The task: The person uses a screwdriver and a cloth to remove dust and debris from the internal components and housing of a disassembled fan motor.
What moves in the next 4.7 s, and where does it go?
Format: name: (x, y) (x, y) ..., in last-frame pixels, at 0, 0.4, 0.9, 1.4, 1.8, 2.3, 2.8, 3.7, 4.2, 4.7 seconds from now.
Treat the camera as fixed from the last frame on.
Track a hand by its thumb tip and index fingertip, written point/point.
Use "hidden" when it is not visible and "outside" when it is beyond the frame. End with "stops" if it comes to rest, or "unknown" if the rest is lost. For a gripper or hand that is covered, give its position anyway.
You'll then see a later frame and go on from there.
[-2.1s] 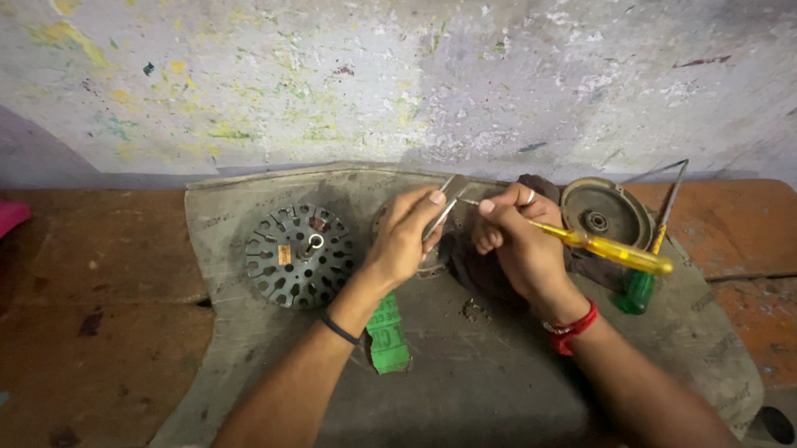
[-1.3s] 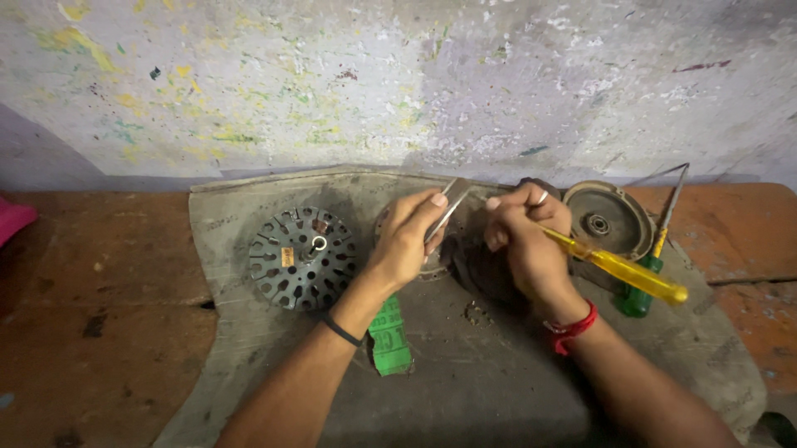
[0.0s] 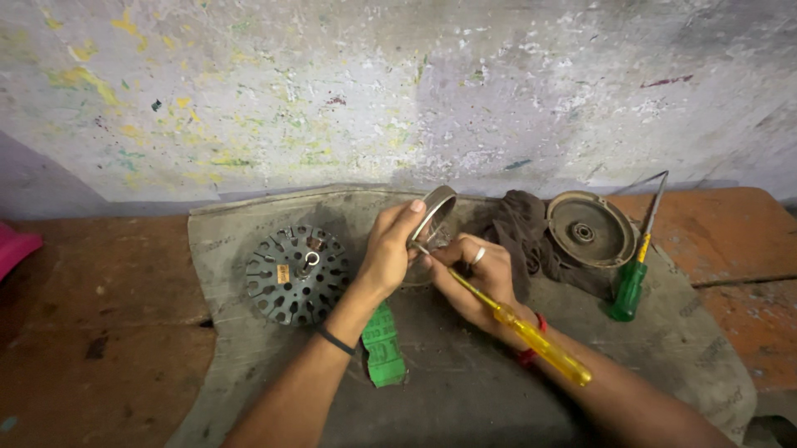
yellow-handled screwdriver: (504, 315) (505, 316) (491, 328) (501, 313) (502, 312) (502, 307) (510, 307) (500, 328) (511, 309) (508, 331)
right hand: (430, 260)/(444, 263) (434, 256)/(441, 258) (422, 267)/(438, 270) (443, 243)/(457, 248) (436, 250)/(451, 253) (443, 240)/(455, 243) (445, 241)/(454, 243) (420, 278)/(437, 279) (440, 242)/(449, 240) (430, 261)/(434, 258)

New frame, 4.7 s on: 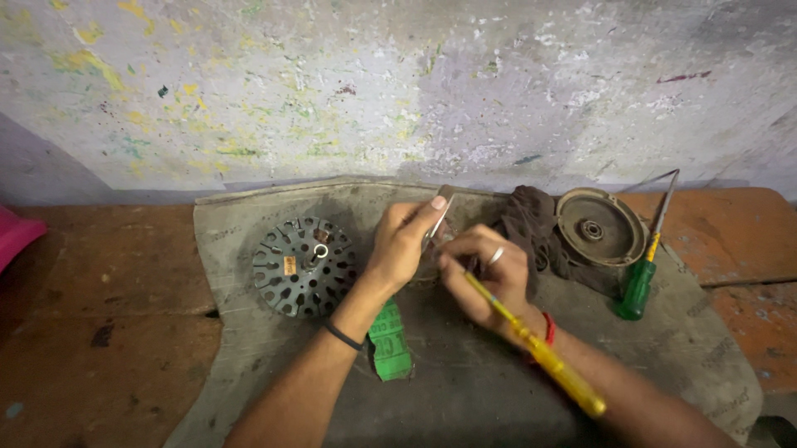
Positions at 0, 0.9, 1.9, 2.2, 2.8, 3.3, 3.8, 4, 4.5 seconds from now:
yellow-handled screwdriver: (519, 329) (523, 310) (514, 326) (513, 326) (508, 327) (521, 322) (516, 322) (511, 328) (500, 332)
right hand: (441, 256)/(445, 253) (455, 243)/(460, 242) (435, 271)/(441, 268) (433, 273)/(436, 270) (431, 272)/(437, 270) (446, 250)/(453, 251) (447, 252)/(450, 249) (430, 270)/(442, 270) (429, 268)/(439, 268)

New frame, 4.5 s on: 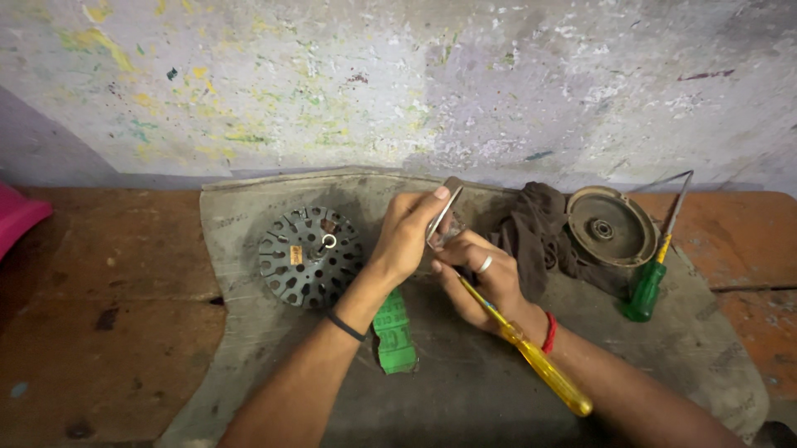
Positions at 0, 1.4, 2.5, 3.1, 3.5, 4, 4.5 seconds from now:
yellow-handled screwdriver: (508, 330) (524, 312) (522, 300) (527, 306) (524, 319) (509, 325) (503, 329)
left hand: (440, 191)/(441, 230) (430, 177)/(436, 209) (445, 190)/(449, 222) (446, 192)/(450, 222) (445, 193)/(455, 215) (444, 191)/(454, 210) (441, 191)/(448, 215)
right hand: (437, 263)/(448, 263) (455, 244)/(466, 244) (464, 230)/(472, 223) (465, 234)/(469, 232) (447, 251)/(453, 255) (445, 251)/(453, 252) (429, 273)/(432, 267)

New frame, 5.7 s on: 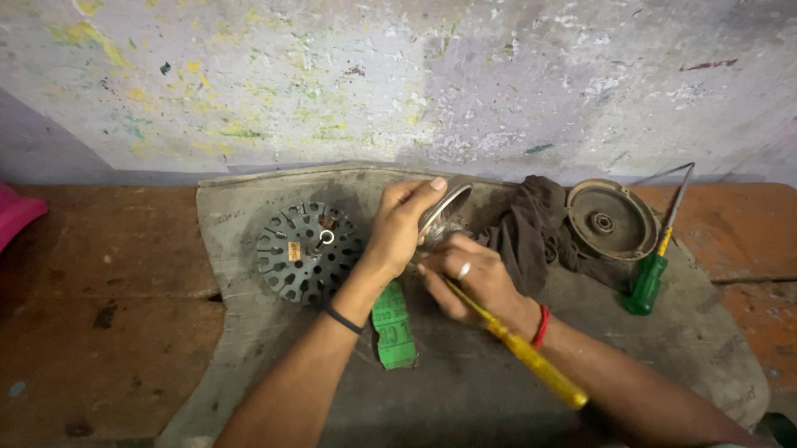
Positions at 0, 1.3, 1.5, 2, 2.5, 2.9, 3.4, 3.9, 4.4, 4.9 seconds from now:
yellow-handled screwdriver: (496, 326) (487, 336) (494, 335) (504, 328) (514, 319) (518, 319) (528, 306) (551, 301) (551, 282) (537, 307)
left hand: (438, 184)/(447, 204) (438, 184)/(446, 201) (439, 186)/(448, 204) (438, 187)/(447, 204) (443, 190)/(455, 205) (447, 190)/(458, 210) (447, 191)/(454, 216) stops
right hand: (424, 271)/(429, 267) (427, 279)/(422, 263) (432, 276)/(428, 262) (441, 255)/(444, 253) (453, 247)/(458, 245) (456, 239)/(464, 238) (472, 226)/(475, 228) (466, 235)/(471, 238) (486, 213)/(488, 212) (466, 234)/(469, 234)

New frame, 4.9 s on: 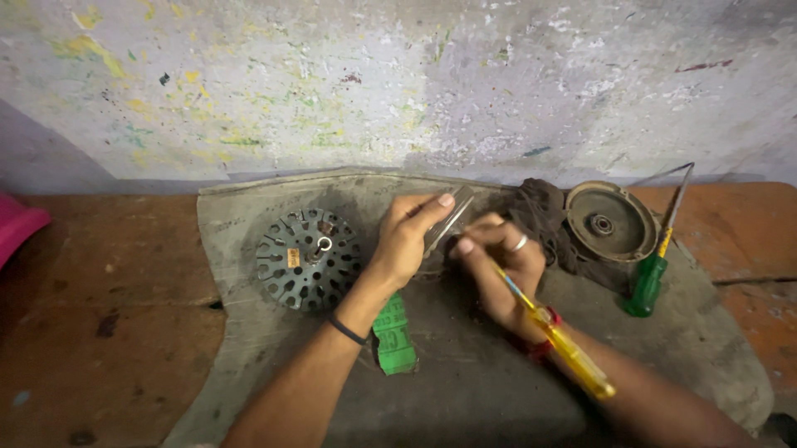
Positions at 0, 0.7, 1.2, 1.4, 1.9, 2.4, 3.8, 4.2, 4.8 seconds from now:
metal rotor ring: (448, 218) (448, 217) (446, 216) (446, 217) (446, 217) (444, 217) (434, 207) stops
yellow-handled screwdriver: (534, 311) (538, 302) (514, 326) (508, 325) (509, 331) (496, 332) (518, 315) stops
left hand: (446, 196)/(454, 222) (444, 198)/(452, 224) (442, 196)/(451, 215) (444, 194)/(452, 214) (443, 197)/(455, 214) (438, 194)/(445, 206) (416, 177)/(434, 215) (418, 182)/(440, 196) (423, 187)/(441, 209)
right hand: (462, 239)/(465, 239) (470, 231)/(470, 239) (435, 265)/(453, 275) (450, 248)/(458, 253) (434, 266)/(454, 279) (425, 274)/(436, 275) (448, 247)/(453, 251) stops

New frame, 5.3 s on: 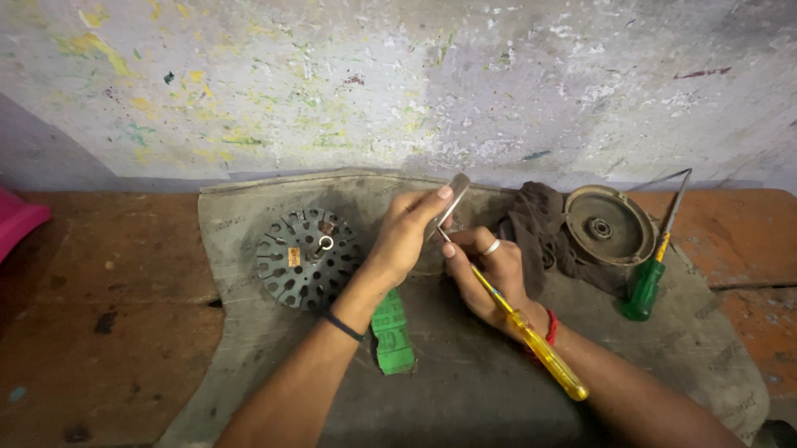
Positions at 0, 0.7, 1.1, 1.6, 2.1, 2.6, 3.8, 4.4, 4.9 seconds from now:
yellow-handled screwdriver: (513, 315) (545, 289) (511, 324) (507, 324) (519, 320) (521, 317) (493, 324) (477, 329) (486, 333)
right hand: (448, 246)/(454, 247) (486, 208)/(485, 221) (440, 258)/(452, 264) (432, 261)/(449, 275) (462, 238)/(468, 248) (462, 236)/(466, 248) (425, 265)/(440, 270) (424, 272)/(433, 265) (425, 268)/(433, 269)

